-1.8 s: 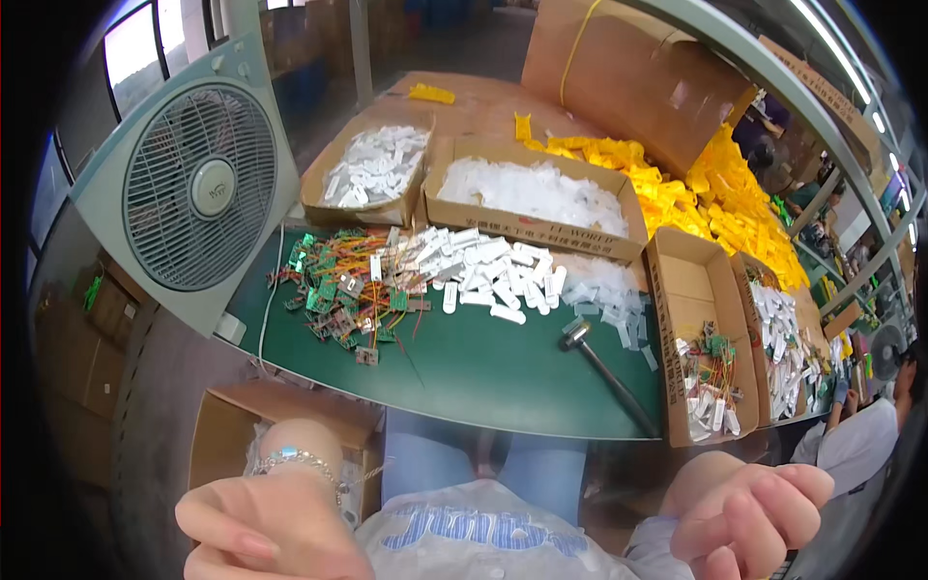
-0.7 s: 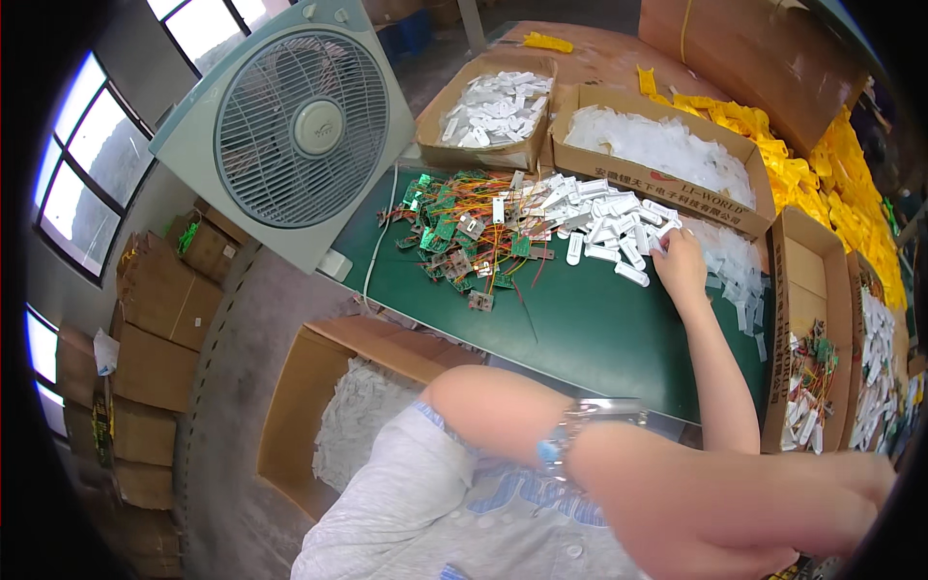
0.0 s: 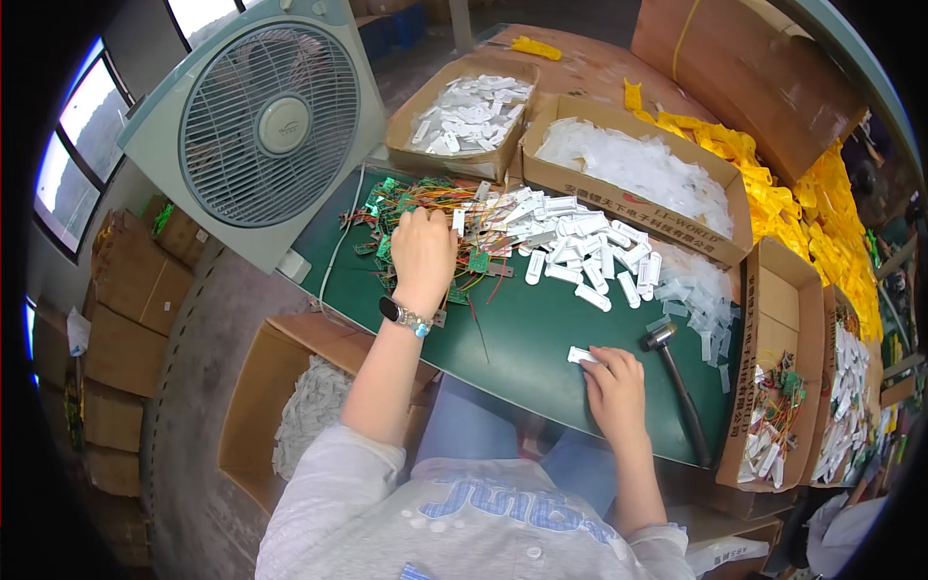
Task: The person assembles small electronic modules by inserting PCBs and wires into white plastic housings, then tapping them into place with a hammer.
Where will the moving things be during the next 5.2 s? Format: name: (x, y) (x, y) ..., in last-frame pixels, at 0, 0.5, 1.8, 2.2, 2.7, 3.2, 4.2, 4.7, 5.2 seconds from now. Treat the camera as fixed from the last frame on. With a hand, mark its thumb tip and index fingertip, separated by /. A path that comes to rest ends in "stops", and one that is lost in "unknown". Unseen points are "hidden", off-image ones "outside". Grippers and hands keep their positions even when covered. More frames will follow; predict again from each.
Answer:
green circuit board with wires: (423, 215) (404, 209) (527, 309) (524, 307) (526, 303) (526, 312) stops
left hand: (449, 232)/(440, 228) (401, 207)/(401, 211) (580, 359)/(577, 354) (581, 358)/(578, 353) (566, 361)/(571, 356) (561, 376)/(564, 370) (569, 376)/(582, 361) stops
right hand: (588, 377)/(586, 365) (588, 383)/(583, 369) (599, 386)/(598, 365) (598, 387)/(595, 367) (600, 394)/(588, 372) (601, 389)/(586, 371) (605, 386)/(589, 372) (688, 296)/(688, 289) (680, 308)/(688, 301)

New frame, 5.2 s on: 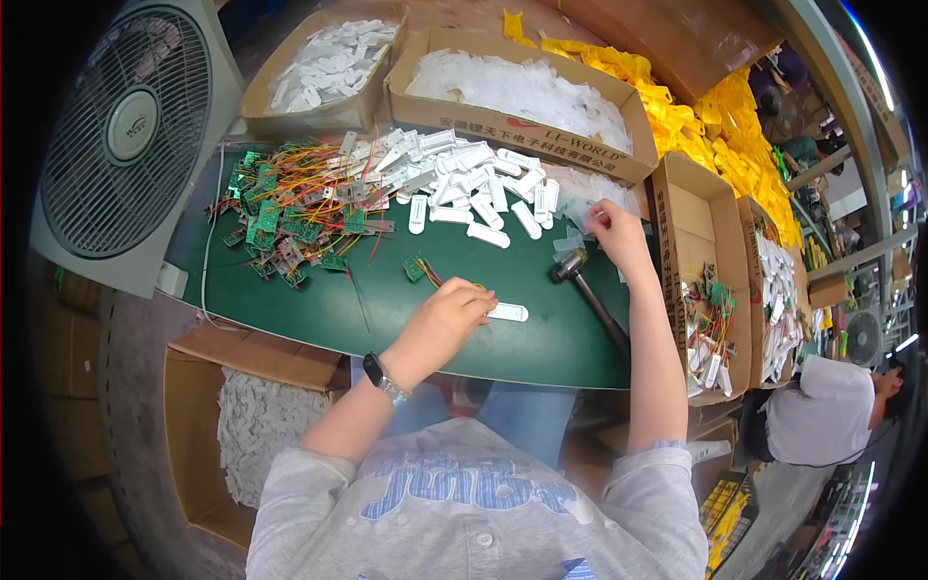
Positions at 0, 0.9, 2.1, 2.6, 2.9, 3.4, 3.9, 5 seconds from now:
black-handled hammer: (594, 302) (594, 302) (594, 302) (606, 312) (597, 339) (596, 338) (605, 304) (591, 319)
white plastic housing: (506, 312) (505, 314) (500, 314) (507, 311) (507, 313) (507, 312) (506, 308) (576, 251)
green circuit board with wires: (418, 270) (415, 270) (417, 269) (416, 267) (418, 267) (418, 269) (418, 269) (523, 258)
translucent plastic cover: (587, 217) (543, 305) (509, 312) (508, 311) (508, 312) (508, 312) (507, 307) (576, 251)
left hand: (481, 324)/(492, 305) (479, 321)/(490, 289) (484, 327)/(491, 307) (484, 324)/(489, 305) (485, 324)/(489, 305) (488, 324)/(491, 307) (487, 323)/(480, 282) (458, 307)/(465, 293)
right hand: (585, 231)/(592, 223) (553, 322)/(552, 303) (516, 330)/(501, 310) (596, 347)/(603, 340) (605, 392)/(598, 358) (613, 392)/(618, 358) (608, 365)/(625, 333) (586, 284)/(585, 264)

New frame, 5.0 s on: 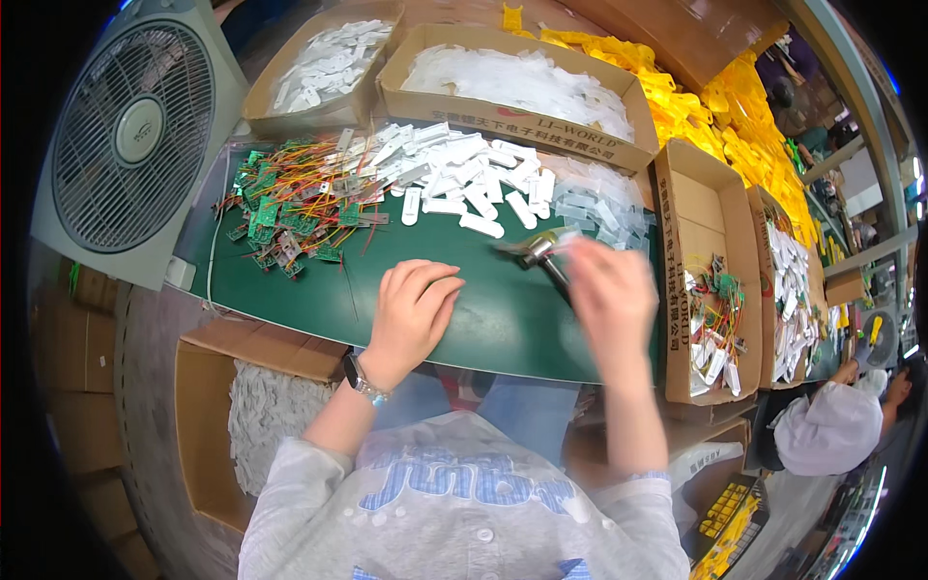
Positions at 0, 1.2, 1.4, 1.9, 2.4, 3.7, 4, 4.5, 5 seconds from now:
white plastic housing: hidden (492, 300) (483, 314) (484, 311) (483, 310) (484, 310) (483, 311) (483, 314) (490, 319)
green circuit board with wires: hidden hidden hidden (418, 177) (392, 155) (399, 107) (407, 174) (332, 312) (360, 301)
left hand: (452, 299)/(457, 285) (482, 300)/(487, 288) (468, 306)/(471, 293) (411, 192)/(411, 174) (393, 165)/(389, 149) (387, 71)/(381, 54) (367, 68)/(374, 47) (410, 248)/(414, 243) (468, 310)/(477, 304)
right hand: (580, 275)/(577, 254) (511, 320)/(503, 289) (499, 325)/(494, 302) (497, 324)/(495, 301) (495, 323)/(494, 302) (496, 322)/(494, 301) (496, 324)/(494, 303) (495, 326)/(491, 292) (494, 330)/(493, 292)

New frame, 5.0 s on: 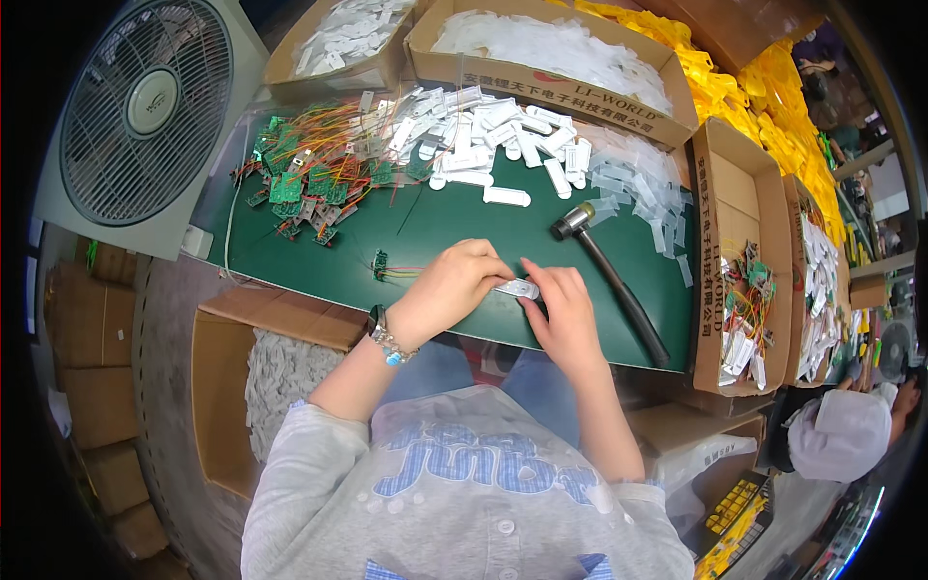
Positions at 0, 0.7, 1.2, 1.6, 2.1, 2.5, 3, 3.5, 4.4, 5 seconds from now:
green circuit board with wires: (383, 267) (388, 267) (385, 266) (386, 266) (389, 268) (391, 268) (405, 249) stops
translucent plastic cover: hidden hidden hidden hidden hidden hidden hidden hidden (526, 264) (512, 288)
left hand: (496, 280)/(506, 273) (485, 287)/(484, 278) (468, 280)/(478, 270) (475, 288)/(485, 278) (478, 296)/(482, 290) (469, 301)/(481, 289) (477, 291)/(488, 272) (485, 298)/(491, 284) (492, 299)/(495, 269) (493, 304)/(497, 270)
right hand: (522, 302)/(524, 262) (524, 303)/(512, 288) (526, 306)/(510, 284) (524, 310)/(507, 286) (521, 310)/(508, 283) (527, 309)/(508, 284) (529, 312)/(504, 289) (525, 310)/(505, 291) (545, 284)/(539, 269) (528, 306)/(511, 289)

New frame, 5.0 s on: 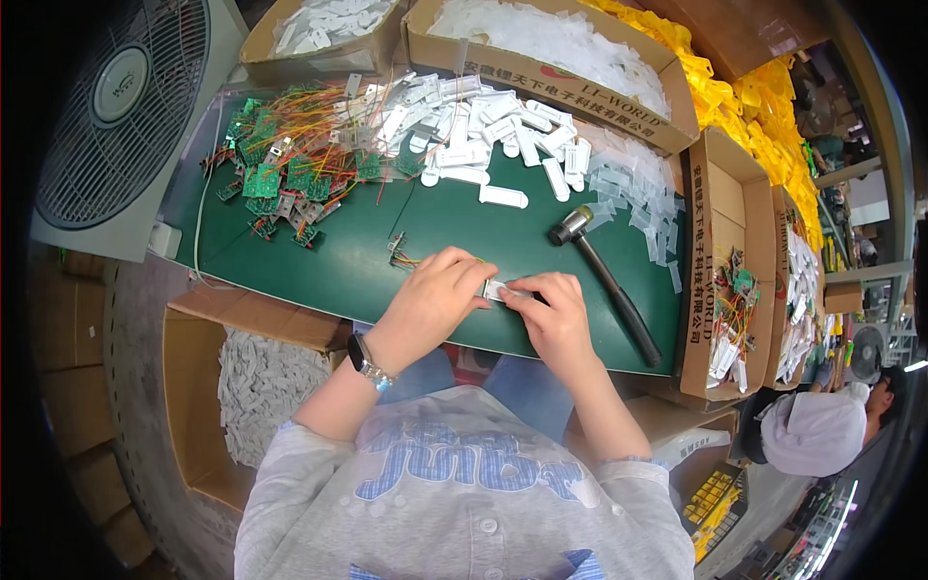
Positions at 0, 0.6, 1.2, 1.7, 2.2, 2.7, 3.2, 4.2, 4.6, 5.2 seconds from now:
black-handled hammer: (608, 280) (608, 280) (595, 295) (628, 332) (555, 330) (559, 270) (578, 287) stops
white plastic housing: (499, 291) (500, 289) (510, 292) (512, 293) (511, 292) (498, 291) (730, 314) hidden hidden hidden
green circuit board with wires: (397, 251) (400, 248) (400, 246) (402, 245) (403, 247) (389, 253) (717, 260) hidden hidden hidden
translucent plastic cover: (503, 291) (503, 289) (511, 292) (513, 293) (513, 292) (499, 292) (730, 314) hidden hidden hidden
white plastic housing: hidden hidden hidden hidden hidden hidden hidden (492, 257) (492, 257) (504, 288)
green circuit board with wires: hidden hidden hidden hidden hidden hidden hidden (468, 63) (451, 67) (470, 209)
left hand: (484, 308)/(490, 273) (483, 306)/(491, 288) (486, 304)/(489, 287) (487, 303)/(491, 286) (483, 306)/(476, 262) (471, 307)/(472, 269) (422, 261)/(443, 253) (483, 185)/(477, 178) (455, 64)/(441, 55) (424, 212)/(446, 205)
right hand: (519, 310)/(503, 293) (514, 316)/(501, 295) (600, 355)/(611, 346) (613, 384)/(629, 364) (591, 371)/(600, 348) (566, 324)/(578, 278) (724, 310)/(742, 287) (505, 310)/(500, 288) (502, 315)/(496, 292) (512, 311)/(511, 292)

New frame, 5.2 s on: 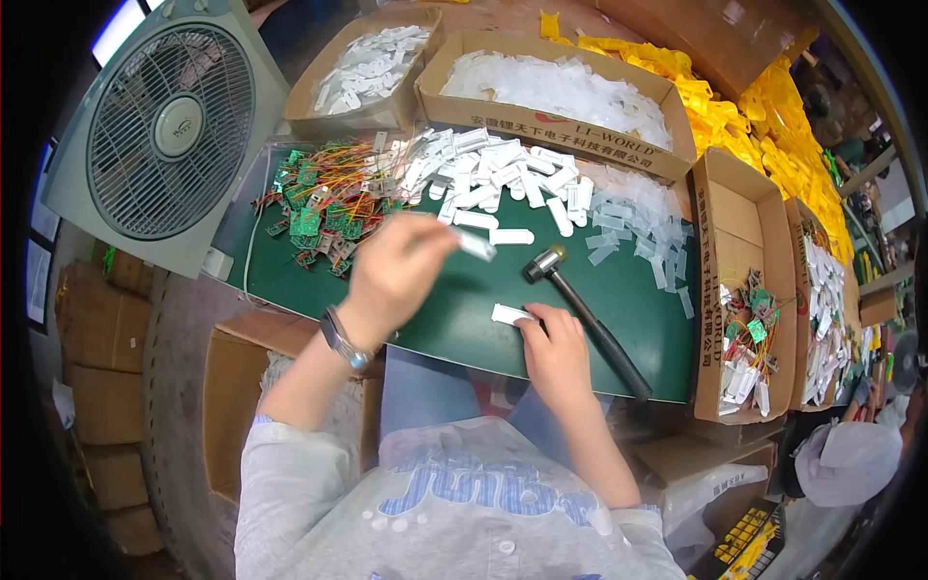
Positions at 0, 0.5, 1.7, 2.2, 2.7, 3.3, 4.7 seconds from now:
green circuit board with wires: (467, 242) (411, 261) (409, 286) (419, 286) (418, 285) (414, 289) (416, 295)
translucent plastic cover: hidden hidden hidden hidden hidden (607, 244) (512, 330)
left hand: (435, 248)/(450, 240) (489, 338)/(502, 321) (476, 340)/(486, 327) (485, 339)/(491, 319) (489, 338)/(499, 315) (493, 341)/(496, 320) (495, 347)/(497, 325)
right hand: (524, 340)/(522, 322) (526, 341)/(525, 312) (531, 350)/(512, 329) (532, 349)/(509, 330) (541, 331)/(535, 326) (614, 252)/(616, 248) (535, 346)/(513, 326)

